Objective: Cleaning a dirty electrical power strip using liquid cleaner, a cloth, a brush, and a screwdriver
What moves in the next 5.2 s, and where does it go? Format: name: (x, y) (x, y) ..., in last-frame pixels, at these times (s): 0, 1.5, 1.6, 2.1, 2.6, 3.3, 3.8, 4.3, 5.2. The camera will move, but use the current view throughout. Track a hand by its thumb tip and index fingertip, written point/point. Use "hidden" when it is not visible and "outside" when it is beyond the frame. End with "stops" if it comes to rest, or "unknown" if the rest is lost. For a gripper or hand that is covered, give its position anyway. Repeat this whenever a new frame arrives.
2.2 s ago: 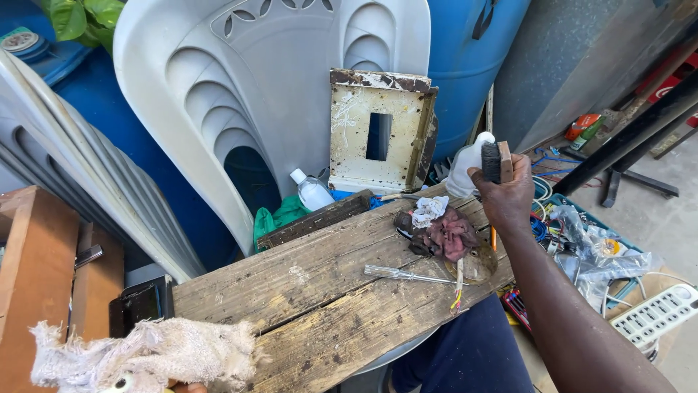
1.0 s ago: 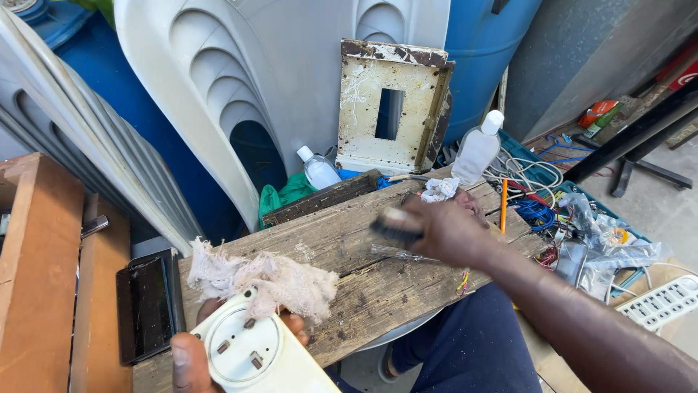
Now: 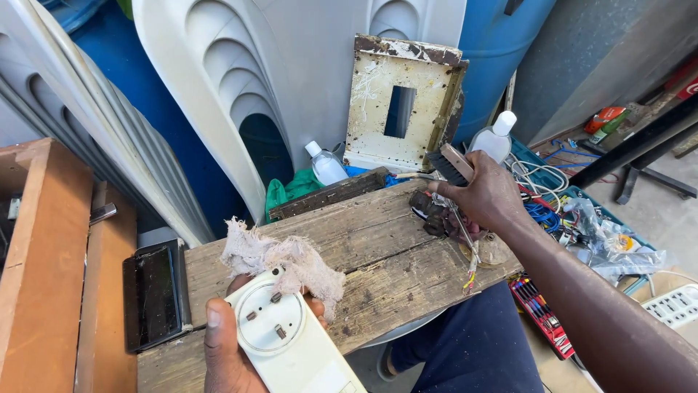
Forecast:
cream fridge guard plug adapter: (292, 341) (195, 376) (187, 375) (202, 368) (261, 362) (250, 355) (306, 334) (309, 322) (305, 310)
frayed pale pink cloth: (289, 260) (179, 279) (166, 281) (193, 270) (266, 270) (246, 269) (298, 258) (323, 268) (315, 300)
black-bristled wooden brush: (452, 165) (385, 206) (357, 218) (371, 194) (385, 226) (351, 283) (392, 233) (371, 261) (371, 261)
clear-handled screwdriver: (462, 226) (453, 215) stops
left hand: (211, 305)/(258, 272) (52, 371)/(173, 297) (43, 372)/(178, 302) (70, 347)/(211, 294) (167, 323)/(236, 286) (154, 329)/(219, 286) (247, 291)/(295, 274) (258, 282)/(295, 255) (268, 279)/(292, 260)
right hand: (430, 184)/(461, 167) (358, 211)/(378, 198) (338, 237)/(351, 216) (331, 219)/(340, 199) (365, 231)/(380, 209) (339, 287)/(337, 284) (383, 244)/(397, 213) (324, 283)/(320, 282) (317, 333)/(323, 337)

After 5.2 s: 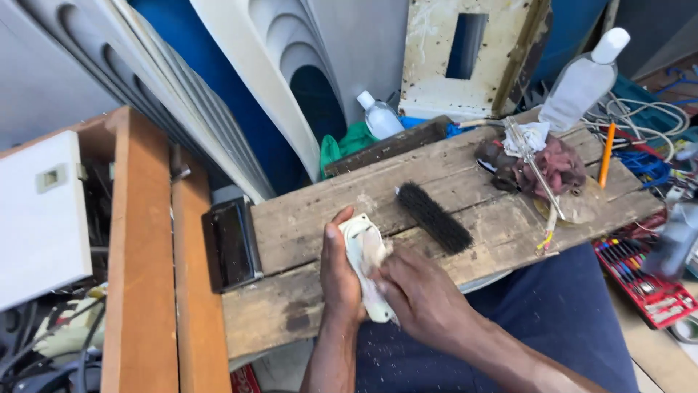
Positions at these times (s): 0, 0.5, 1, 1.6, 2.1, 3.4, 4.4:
cream fridge guard plug adapter: (365, 265) (352, 262) (359, 271) (358, 264) (347, 254) (353, 256) (354, 263)
frayed pale pink cloth: (376, 257) (375, 272) (406, 285) (376, 310) (365, 289) (381, 283) (403, 277)
left hand: (329, 235)/(351, 217) (300, 237)/(343, 208) (302, 242)/(344, 206) (300, 243)/(345, 204) (300, 240)/(345, 205) (300, 244)/(341, 214) (301, 241)/(333, 212)
right hand: (379, 288)/(384, 292) (391, 284)/(386, 266) (416, 279)/(410, 276) (392, 307)/(395, 304) (384, 283)/(382, 274) (384, 284)/(392, 270) (408, 268)/(408, 260)

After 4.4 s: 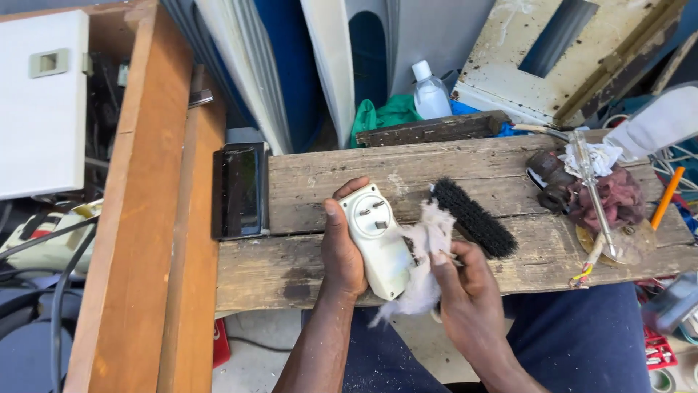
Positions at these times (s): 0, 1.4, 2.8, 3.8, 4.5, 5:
cream fridge guard plug adapter: (378, 241) (379, 221) (387, 223) (400, 246) (408, 248) (408, 247)
frayed pale pink cloth: (423, 267) (411, 276) (409, 293) (455, 281) stops
clear-handled screwdriver: (591, 186) (591, 186) (591, 186) (591, 186) (558, 234) (512, 202)
left hand: (329, 204)/(365, 181) (345, 199)/(357, 173) (343, 192)/(376, 190) (363, 196)/(382, 190) (373, 194)/(398, 190) (372, 193)/(396, 193)
right hand: (431, 259)/(431, 250) (408, 259)/(414, 256) (402, 275)/(403, 259) (632, 217)/(641, 206) (473, 211)/(467, 198) (431, 201)/(422, 203)

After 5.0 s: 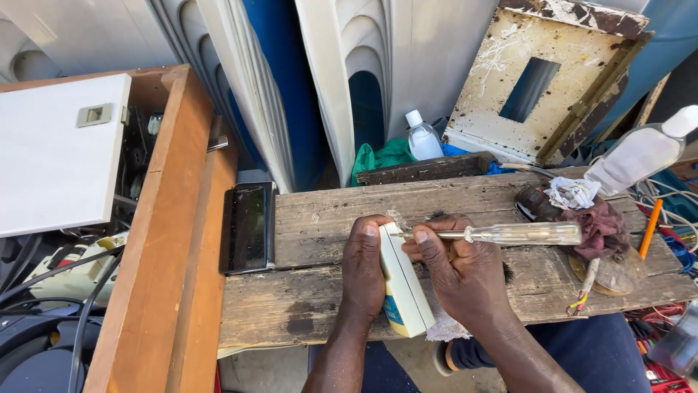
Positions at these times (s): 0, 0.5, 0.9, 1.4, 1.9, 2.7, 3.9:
cream fridge guard plug adapter: (405, 279) (405, 279) (406, 281) (404, 280) (404, 282) (384, 280) (410, 288)
frayed pale pink cloth: (445, 323) (445, 323) (445, 323) (445, 323) (445, 323) (438, 300) (409, 293)
clear-handled screwdriver: (496, 234) (480, 240) (478, 256) (497, 276) (525, 335) (468, 280) (417, 205)
left hand: (370, 228)/(393, 229) (371, 227)/(392, 229) (371, 227)/(391, 230) (373, 228)/(392, 231) (371, 231)/(392, 233) (337, 231)/(371, 224) (332, 261)/(344, 213)
right hand: (423, 234)/(416, 237) (410, 235)/(407, 234) (409, 247)/(406, 241) (422, 273)/(417, 267) (444, 319)/(438, 307) (449, 317)/(466, 321) (415, 253)/(413, 232)

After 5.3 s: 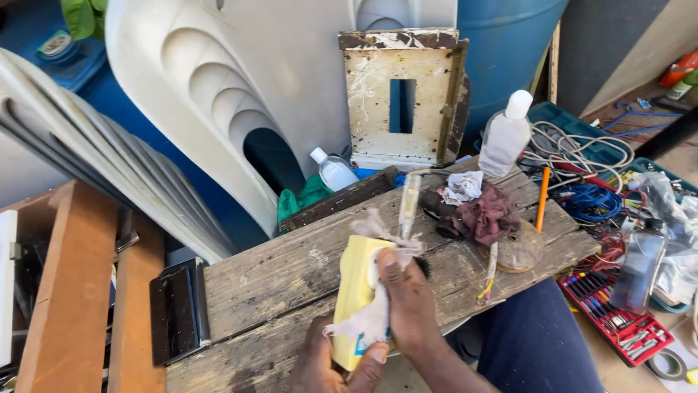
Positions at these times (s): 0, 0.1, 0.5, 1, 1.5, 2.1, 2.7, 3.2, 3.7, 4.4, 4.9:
cream fridge guard plug adapter: (360, 300) (350, 289) (342, 277) (341, 281) (318, 332) (327, 334) (328, 337) (296, 342) (308, 364) (330, 330) (327, 335)
frayed pale pink cloth: (376, 300) (364, 309) (357, 319) (330, 345) (240, 334) (239, 282) (285, 299) (261, 295) (259, 333) (291, 357) (277, 345)
clear-handled screwdriver: (408, 213) (382, 221) (374, 230) (402, 244) (329, 282) (330, 291) (336, 287) (333, 290) (329, 325) (341, 275) (348, 285)
left hand: (379, 343)/(347, 319) (365, 336)/(343, 325) (364, 343)/(344, 340) (323, 333)/(298, 301) (276, 336)/(249, 309) (298, 319)/(263, 282) (288, 319)/(290, 281) (218, 304)/(284, 276) (222, 350)/(293, 326) (316, 346)/(311, 307) (287, 344)/(303, 306)
right hand: (383, 255)/(370, 255) (356, 276)/(348, 265) (352, 290)/(337, 277) (335, 309)/(336, 271) (329, 334)/(332, 311) (328, 320)/(330, 315) (331, 326)/(322, 308) (324, 334)/(313, 318) (335, 370)/(327, 330) (359, 317)/(344, 327) (361, 331)/(349, 335)

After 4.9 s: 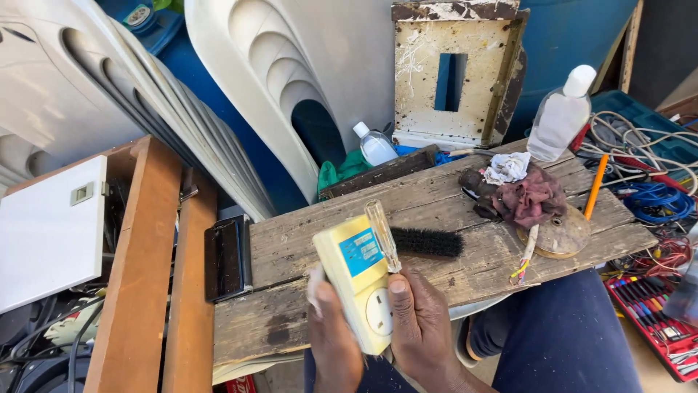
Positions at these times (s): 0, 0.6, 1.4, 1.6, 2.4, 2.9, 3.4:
cream fridge guard plug adapter: (360, 284) (367, 280) (395, 260) (395, 262) (500, 206) (556, 187) (515, 194)
frayed pale pink cloth: (315, 286) (337, 298) (377, 297) (375, 297) (363, 271) (422, 221) (449, 285)
black-bristled wooden brush: (425, 241) (425, 241) (425, 241) (425, 241) (425, 241) (451, 202) (441, 190)
clear-handled screwdriver: (384, 240) (373, 230) (404, 206) (399, 203) (542, 140) (621, 121) (564, 124)
left hand: (324, 286)/(340, 259) (316, 289)/(347, 289) (382, 317)/(369, 299) (372, 315)/(365, 293) (372, 286)/(357, 260) (418, 232)/(415, 204) (467, 317)/(460, 274)
right hand: (393, 281)/(380, 286) (375, 287)/(369, 256) (410, 258)/(378, 266) (410, 258)/(375, 260) (534, 207)/(480, 170) (597, 195)/(543, 143) (549, 201)/(501, 158)

